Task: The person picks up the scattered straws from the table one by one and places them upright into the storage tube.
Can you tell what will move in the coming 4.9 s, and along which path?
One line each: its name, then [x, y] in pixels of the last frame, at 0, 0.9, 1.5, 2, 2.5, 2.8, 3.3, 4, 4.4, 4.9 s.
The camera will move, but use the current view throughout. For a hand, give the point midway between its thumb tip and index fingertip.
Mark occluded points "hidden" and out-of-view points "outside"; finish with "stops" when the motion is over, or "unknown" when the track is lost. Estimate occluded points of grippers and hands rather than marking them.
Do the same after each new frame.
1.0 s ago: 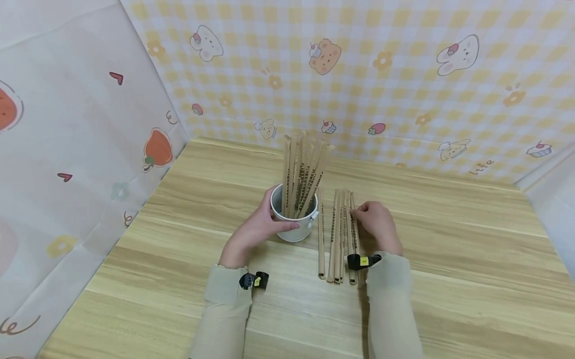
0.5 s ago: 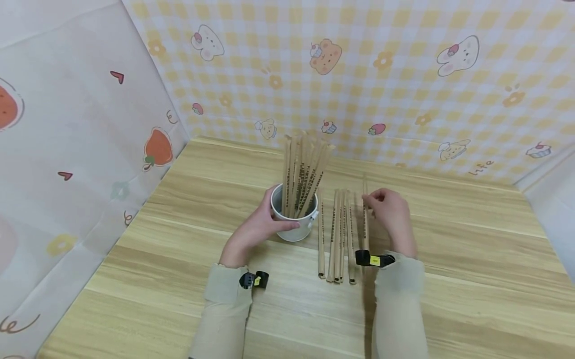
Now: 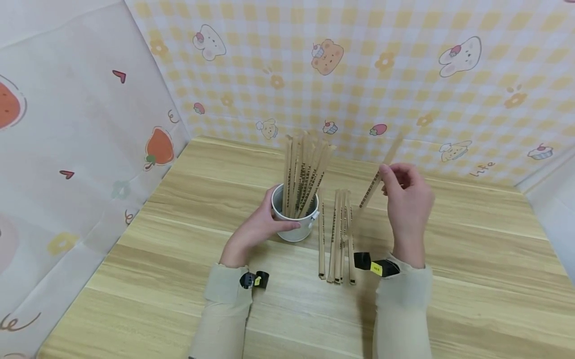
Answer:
paper-wrapped straw: [382, 171] [382, 161] [344, 170] [321, 178] [316, 180] stops
right hand: [382, 168] [392, 156] [351, 160] [324, 171] [317, 181] [317, 183] [337, 179] [348, 193] [349, 200] [347, 205]

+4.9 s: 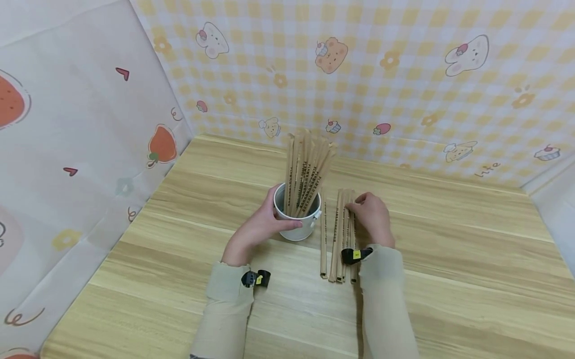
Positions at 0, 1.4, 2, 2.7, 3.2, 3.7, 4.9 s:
paper-wrapped straw: [353, 236] [368, 203] [390, 180] [382, 171] [343, 179] [326, 183] [322, 184]
right hand: [350, 205] [373, 174] [405, 161] [399, 158] [352, 162] [330, 171] [353, 178]

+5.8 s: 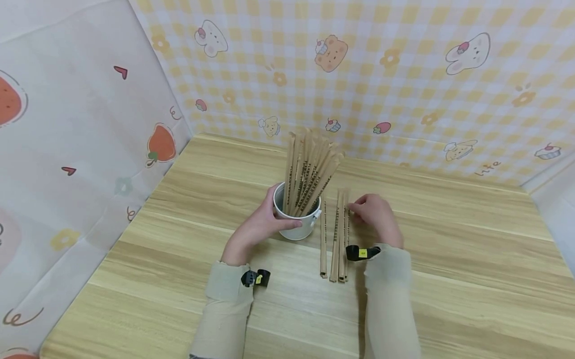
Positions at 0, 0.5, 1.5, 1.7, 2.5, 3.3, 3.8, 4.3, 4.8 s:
paper-wrapped straw: [346, 234] [346, 233] [368, 200] [372, 190] [375, 163] [330, 180] [326, 183] stops
right hand: [349, 209] [344, 216] [369, 181] [379, 172] [374, 158] [328, 179] [325, 183] [349, 177] [342, 193]

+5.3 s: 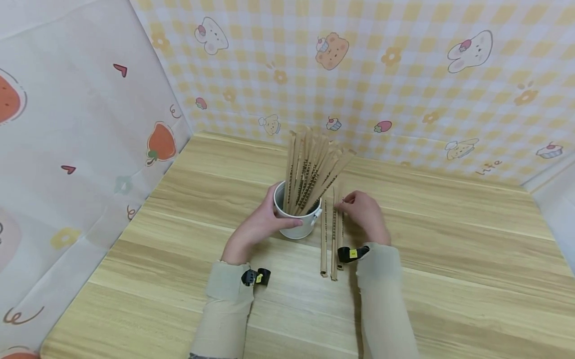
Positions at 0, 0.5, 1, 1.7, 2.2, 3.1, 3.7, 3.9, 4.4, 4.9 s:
paper-wrapped straw: [341, 226] [340, 226] [338, 226] [343, 219] [366, 184] [356, 164] [333, 178] [326, 179] stops
right hand: [338, 206] [337, 208] [334, 210] [345, 203] [371, 168] [355, 161] [330, 178] [323, 184] [326, 190] [332, 192]

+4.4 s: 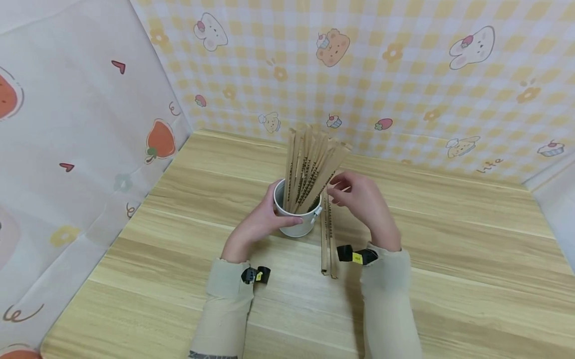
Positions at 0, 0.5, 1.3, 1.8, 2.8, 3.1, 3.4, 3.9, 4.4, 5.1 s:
paper-wrapped straw: [331, 231] [331, 231] [331, 231] [328, 231] [358, 182] [383, 162] [381, 158] [348, 169] [328, 181] [327, 182]
right hand: [326, 188] [332, 190] [328, 205] [326, 207] [370, 161] [394, 153] [391, 152] [357, 161] [329, 182] [337, 187]

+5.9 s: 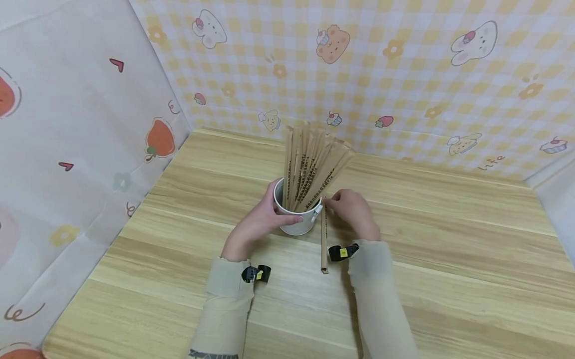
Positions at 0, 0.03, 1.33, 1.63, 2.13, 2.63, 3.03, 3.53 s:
paper-wrapped straw: [324, 229] [324, 229] [334, 230] [342, 217] [365, 180] [391, 154] [368, 162] [348, 167]
right hand: [325, 204] [324, 205] [326, 209] [340, 195] [370, 164] [387, 152] [370, 155] [349, 163]

